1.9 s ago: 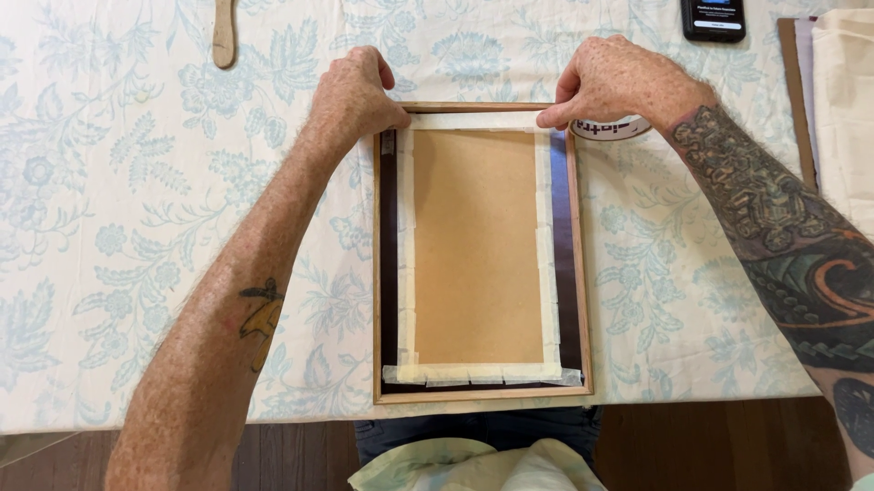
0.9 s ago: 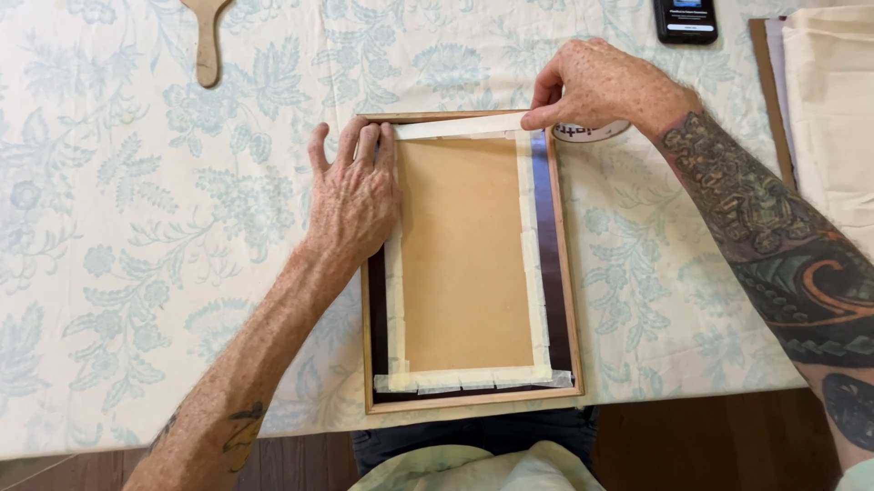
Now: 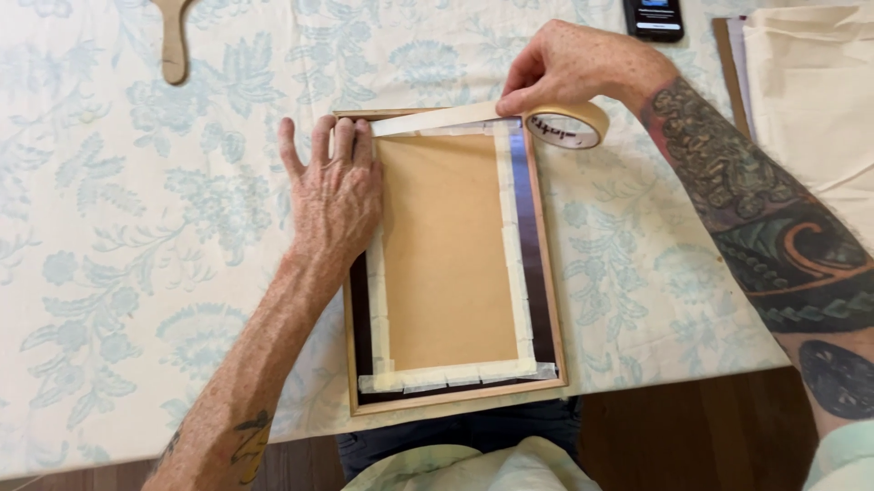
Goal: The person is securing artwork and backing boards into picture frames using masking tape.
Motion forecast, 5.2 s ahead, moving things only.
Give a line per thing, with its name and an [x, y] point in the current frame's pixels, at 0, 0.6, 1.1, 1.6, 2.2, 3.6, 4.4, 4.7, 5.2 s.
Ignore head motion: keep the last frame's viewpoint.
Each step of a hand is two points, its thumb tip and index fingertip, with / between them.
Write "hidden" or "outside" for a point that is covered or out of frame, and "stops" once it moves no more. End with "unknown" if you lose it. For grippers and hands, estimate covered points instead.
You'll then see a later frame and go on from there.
masking tape roll: [565, 125] [538, 141] [538, 148] [549, 116] [576, 130] [570, 130] [570, 124] stops
left hand: [368, 156]/[359, 121] [371, 155]/[360, 120] [373, 154]/[361, 119] [372, 154]/[360, 120] [372, 156]/[359, 120] [369, 160]/[356, 122] [367, 159]/[356, 123] [372, 157]/[359, 120] [451, 168]/[430, 141]
right hand: [499, 113]/[511, 113] [507, 107]/[512, 109] [509, 110]/[513, 117] [527, 151]/[520, 113] [518, 110]/[529, 122] [503, 129]/[538, 122] [500, 130]/[546, 118] [502, 133]/[539, 122] [498, 135]/[530, 111]

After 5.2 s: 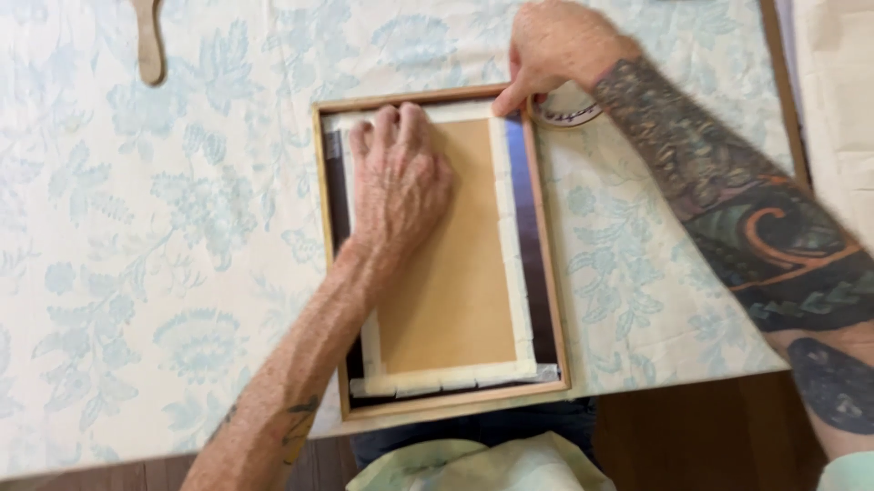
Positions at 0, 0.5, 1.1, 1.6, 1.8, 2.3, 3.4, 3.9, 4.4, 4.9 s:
masking tape roll: [568, 101] [567, 102] [570, 97] [618, 118] [638, 126] [689, 148] [665, 149] stops
left hand: [441, 158]/[418, 130] [492, 151]/[486, 103] [486, 158]/[486, 109] [485, 151]/[490, 104] [489, 151]/[493, 98] [497, 158]/[508, 103] [430, 176]/[388, 120] [399, 162]/[343, 119] [417, 170]/[388, 121] [381, 171]/[340, 97]
right hand: [495, 117]/[531, 87] [494, 107]/[531, 96] [505, 99]/[514, 97] [497, 100]/[513, 103] [512, 116]/[524, 115] [620, 155]/[615, 107] [497, 156]/[481, 102] [505, 153]/[506, 102] [487, 171]/[476, 116] [507, 164]/[507, 84]

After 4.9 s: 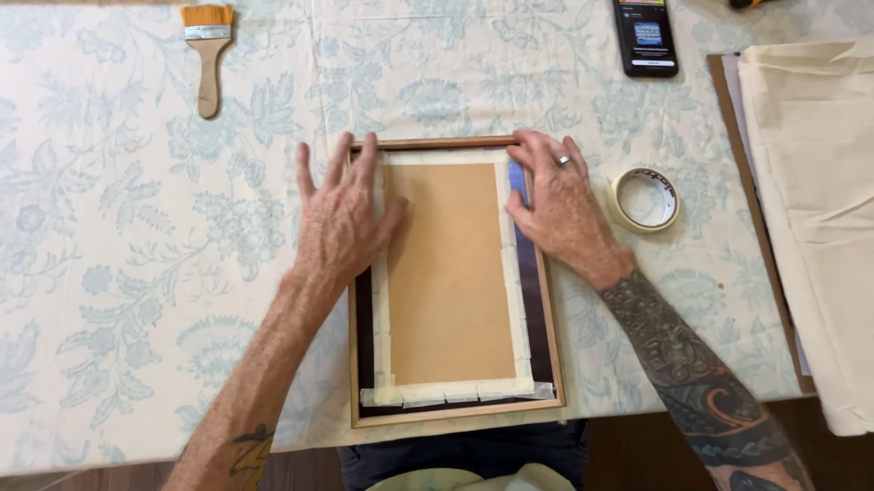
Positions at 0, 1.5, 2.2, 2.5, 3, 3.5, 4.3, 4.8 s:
left hand: [402, 201]/[373, 137] [484, 427]/[474, 407] [485, 200]/[495, 164] [509, 203]/[499, 157] [510, 204]/[499, 159] [479, 286]/[482, 287] [447, 432]/[446, 403] [430, 420]/[438, 403]
right hand: [511, 202]/[514, 136] [519, 148]/[492, 140] [525, 214]/[502, 187] [529, 288]/[508, 256] [549, 428]/[523, 385] [543, 398]/[543, 384] [519, 395]/[522, 369] [470, 401]/[468, 294]

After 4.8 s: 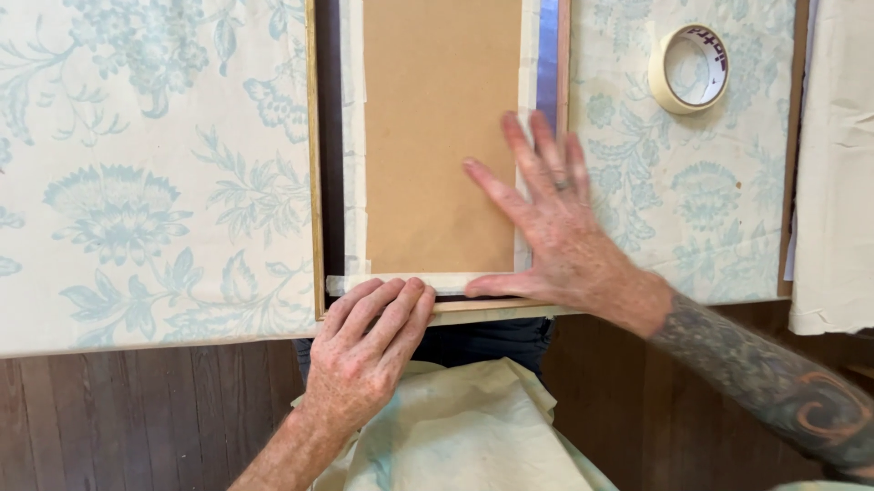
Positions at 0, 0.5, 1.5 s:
right hand: [460, 292]/[473, 161] [478, 296]/[494, 162] [520, 298]/[526, 296]

